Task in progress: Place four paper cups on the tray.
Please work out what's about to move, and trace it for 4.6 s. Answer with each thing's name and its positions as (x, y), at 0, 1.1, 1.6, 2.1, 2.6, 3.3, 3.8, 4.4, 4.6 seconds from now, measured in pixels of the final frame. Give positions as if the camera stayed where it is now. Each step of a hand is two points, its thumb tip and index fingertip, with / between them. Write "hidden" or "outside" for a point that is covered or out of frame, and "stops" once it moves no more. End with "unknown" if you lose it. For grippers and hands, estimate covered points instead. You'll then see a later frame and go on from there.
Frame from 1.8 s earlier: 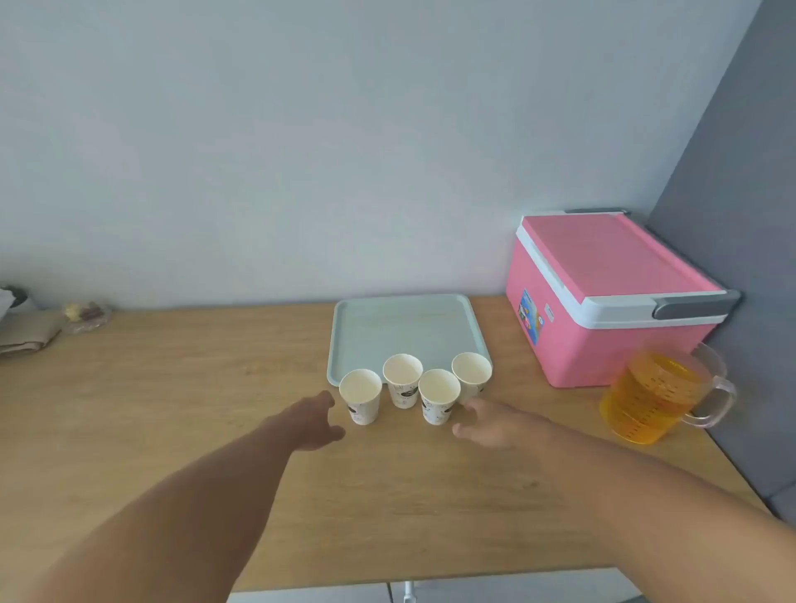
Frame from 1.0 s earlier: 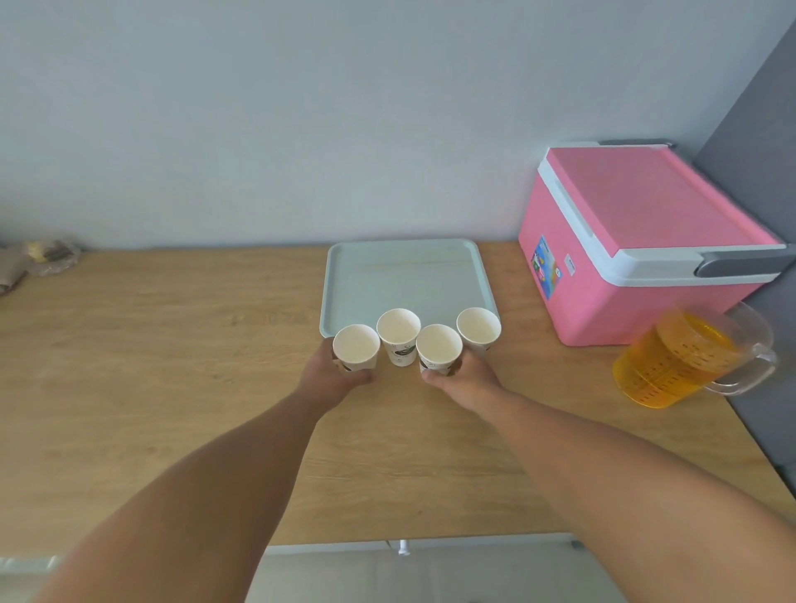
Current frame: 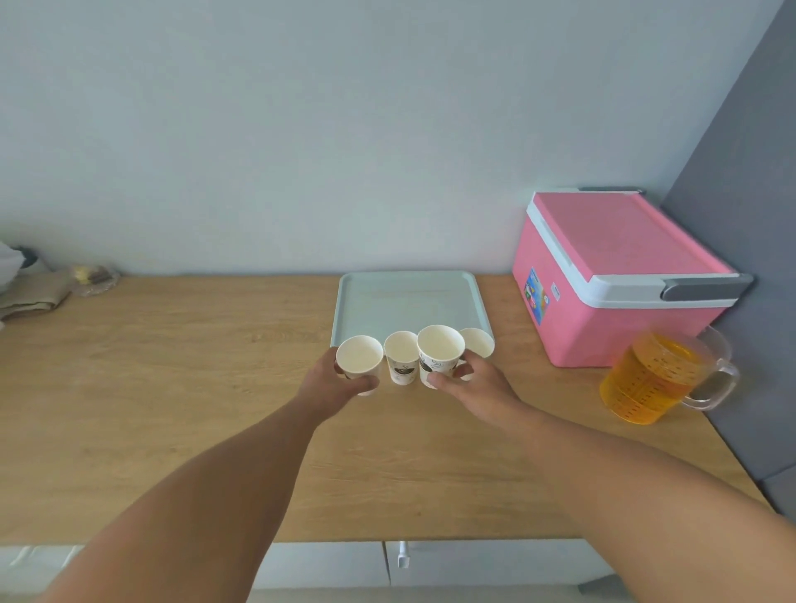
white printed paper cup: (361, 362) (372, 276) (383, 273) (388, 276) stops
white printed paper cup: (402, 357) (402, 357) (402, 357) (402, 357) (402, 357) (402, 357) (407, 349) (384, 310) (389, 308)
white printed paper cup: (440, 352) (433, 265) (427, 270) (431, 276) stops
white printed paper cup: (476, 347) (476, 347) (476, 347) (476, 347) (476, 347) (476, 347) (463, 347) (436, 305) (437, 305)
left hand: (376, 382)/(355, 355) (383, 290)/(370, 278) (393, 285)/(377, 274) (397, 292)/(379, 280) (372, 314)/(356, 305) (368, 364)/(374, 337) (416, 369)/(406, 341) (402, 321)/(380, 303) (405, 320)/(384, 302)
right hand: (430, 374)/(442, 358) (423, 277)/(435, 276) (420, 283)/(429, 278) (424, 292)/(436, 285) (448, 293)/(463, 290) (501, 369)/(507, 346) (452, 370)/(461, 347) (426, 322)/(436, 304) (425, 322)/(436, 307)

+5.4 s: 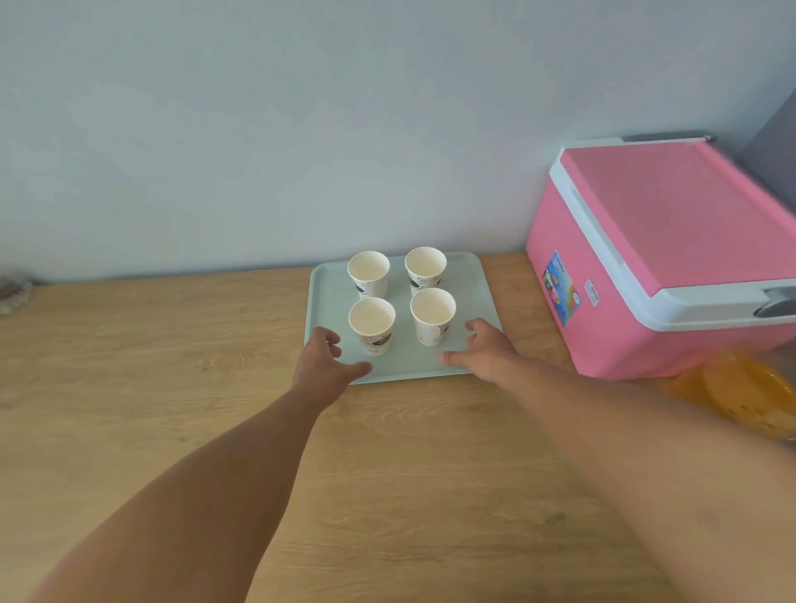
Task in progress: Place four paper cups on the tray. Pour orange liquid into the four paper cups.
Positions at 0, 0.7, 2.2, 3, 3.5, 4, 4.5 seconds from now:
clear plastic measuring pitcher: (740, 392) (740, 392) (696, 393) (638, 412) (517, 418) (478, 402) (471, 397)
left hand: (370, 367)/(339, 345) (447, 406)/(437, 398) (730, 464)/(686, 379) (676, 503)/(619, 400) (400, 447)/(391, 421) (333, 391)/(323, 375) (355, 363)/(330, 331)
right hand: (435, 356)/(466, 323) (546, 430)/(575, 421) outside (776, 445)/(753, 487) (572, 429)/(584, 475) (513, 398)/(532, 456) (499, 392)/(519, 449)

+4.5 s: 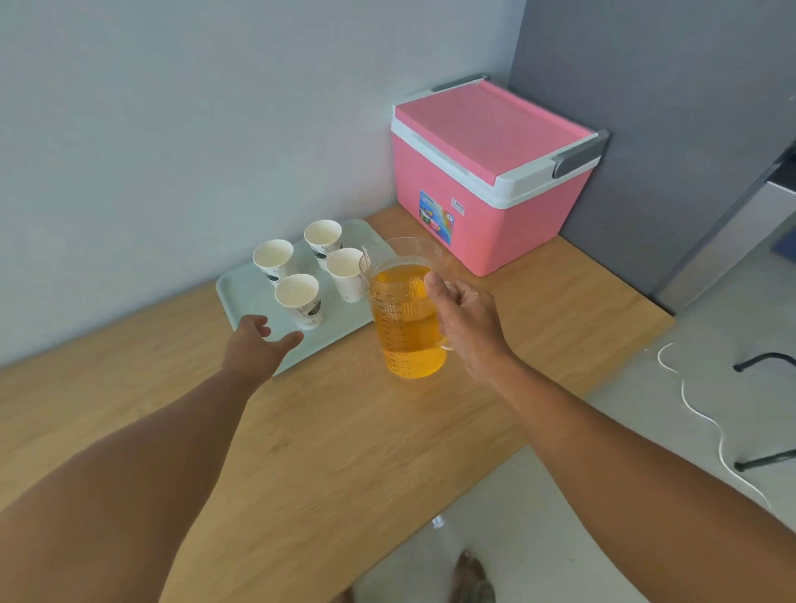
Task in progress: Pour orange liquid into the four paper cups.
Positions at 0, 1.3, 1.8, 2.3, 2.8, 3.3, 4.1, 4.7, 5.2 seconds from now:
white printed paper cup: (300, 300) (301, 316) (300, 319) (321, 328) (360, 331) (362, 318) (295, 293) stops
clear plastic measuring pitcher: (408, 310) (344, 337) (354, 344) (383, 353) (430, 372) (404, 375) (367, 334) (400, 329) (447, 332)
left hand: (301, 332)/(264, 320) (317, 332)/(293, 305) (317, 337)/(292, 311) (337, 346)/(313, 318) (376, 350)/(355, 317) (379, 334)/(355, 305) (313, 298)/(285, 284) (310, 318)/(277, 309) (356, 331)/(327, 322)
right hand: (426, 270)/(456, 309) (352, 290)/(397, 310) (334, 290)/(383, 301) (363, 299)/(421, 312) (420, 306)/(468, 327) (432, 302)/(466, 340) (399, 293)/(427, 337) (434, 288)/(463, 340) (476, 286)/(504, 337)

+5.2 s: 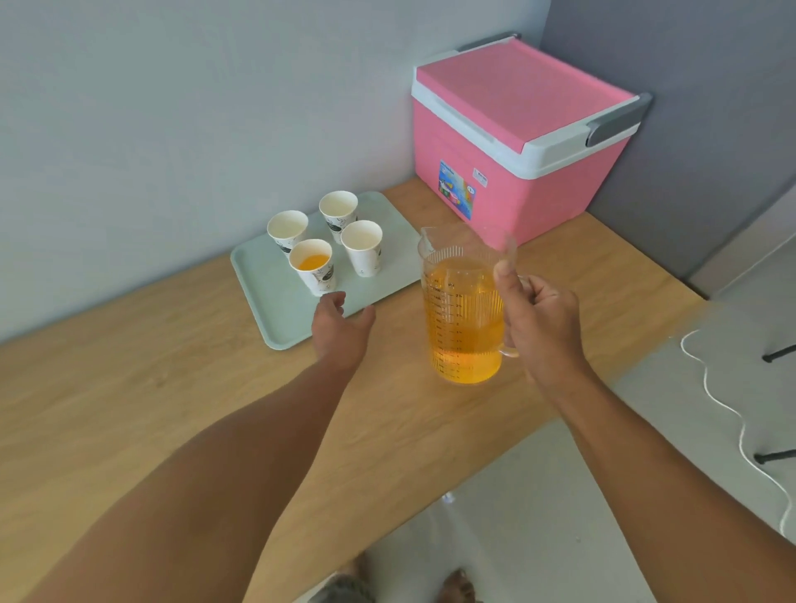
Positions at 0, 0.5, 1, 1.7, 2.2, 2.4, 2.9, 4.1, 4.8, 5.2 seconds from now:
white printed paper cup: (363, 246) (363, 246) (383, 249) (350, 298) (362, 299) (380, 294) (418, 287) (367, 242) (360, 241) (360, 246)
clear plastic measuring pitcher: (465, 307) (461, 296) (450, 298) (414, 325) (435, 322) (454, 326) (492, 338) (436, 302) (459, 286) (458, 287)
left hand: (370, 306)/(340, 296) (394, 267)/(351, 260) (399, 263)/(370, 246) (370, 316)/(346, 292) (384, 315)/(357, 290) (400, 311)/(374, 284) (438, 306)/(412, 282) (387, 250)/(357, 244) (383, 252)/(352, 247) (389, 265)/(356, 255)
right hand: (499, 260)/(526, 316) (496, 257)/(521, 315) (479, 250)/(509, 300) (386, 253)/(438, 269) (403, 253)/(455, 268) (430, 249)/(478, 273) (475, 252)/(512, 287) (471, 252)/(509, 313) (509, 254)/(529, 316) (505, 250)/(520, 314)

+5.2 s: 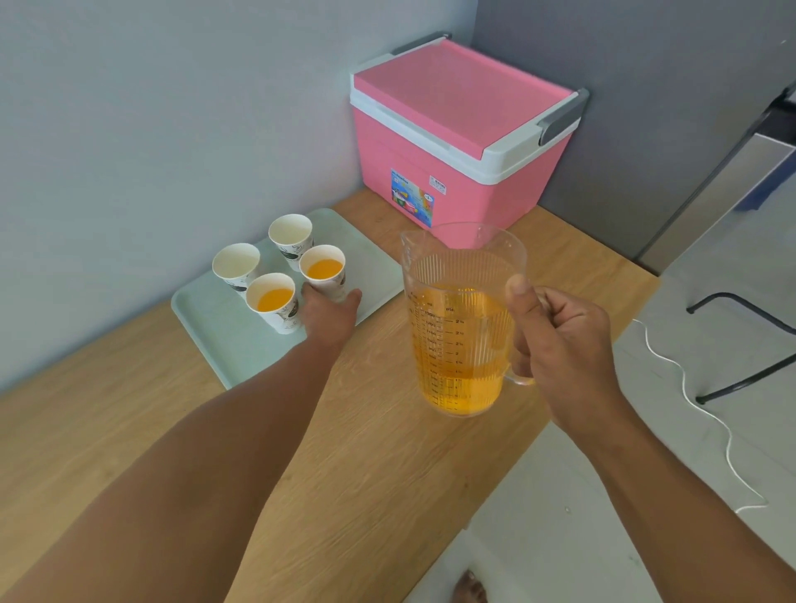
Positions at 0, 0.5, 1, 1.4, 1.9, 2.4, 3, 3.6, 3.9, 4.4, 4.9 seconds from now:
white printed paper cup: (238, 266) (238, 266) (238, 266) (227, 260) (226, 377) (360, 385) (387, 380) (384, 385) (382, 386) (389, 378) (336, 367)
clear plastic measuring pitcher: (463, 321) (416, 337) (388, 337) (396, 341) (397, 379) (463, 414) (500, 417) (499, 423) (497, 423) (504, 439) (460, 417)
left hand: (360, 289)/(321, 282) (291, 353)/(289, 344) (251, 297)/(209, 276) (250, 277)/(214, 261) (261, 393)/(213, 366) (388, 406)/(349, 367) (414, 403)/(374, 362) (415, 406)/(372, 366) (411, 406)/(371, 366) (415, 398)/(375, 360) (370, 385)/(323, 352)
right hand: (515, 280)/(529, 339) (460, 282)/(494, 338) (422, 288)/(457, 338) (426, 296)/(463, 344) (412, 323)/(466, 358) (424, 347)/(492, 356) (452, 356)/(524, 362) (449, 361)/(519, 368) (450, 359)/(517, 371) (464, 342)/(527, 365) (474, 358)/(536, 386)

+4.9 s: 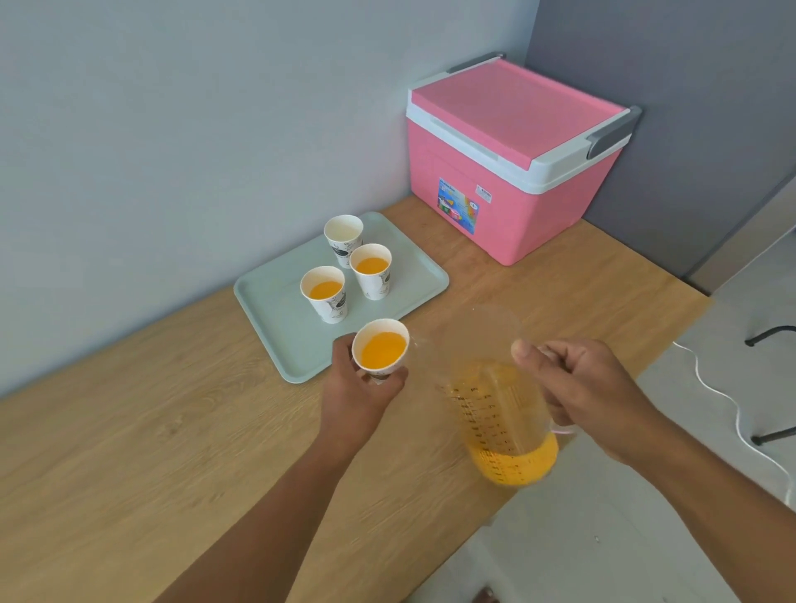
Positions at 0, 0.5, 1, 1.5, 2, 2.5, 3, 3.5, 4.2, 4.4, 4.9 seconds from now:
white printed paper cup: (381, 349) (245, 293) (291, 259) (296, 256) stops
white printed paper cup: (343, 237) (343, 237) (343, 237) (343, 237) (343, 237) (351, 232) (305, 195) (378, 335) (423, 347) (432, 347) (471, 356)
clear plastic measuring pitcher: (495, 398) (450, 360) (447, 338) (438, 342) (457, 340) (480, 340) (485, 333) (489, 333) (547, 362) (556, 370) (613, 391)
left hand: (409, 372)/(367, 337) (272, 313)/(237, 294) (312, 282)/(283, 259) (313, 283)/(287, 256) (287, 228)/(280, 202) (349, 256)/(350, 215) (322, 226)/(299, 164) (404, 359)/(367, 312) (442, 375)/(415, 321) (452, 375)/(424, 322) (489, 388)/(467, 331)
right hand: (512, 343)/(570, 377) (484, 321)/(528, 361) (482, 297)/(524, 348) (471, 301)/(515, 355) (493, 301)/(531, 353) (518, 307)/(549, 360) (523, 296)/(556, 345) (496, 276)/(552, 308) (499, 296)/(559, 312) (501, 300)/(561, 316) (550, 312)/(619, 328)

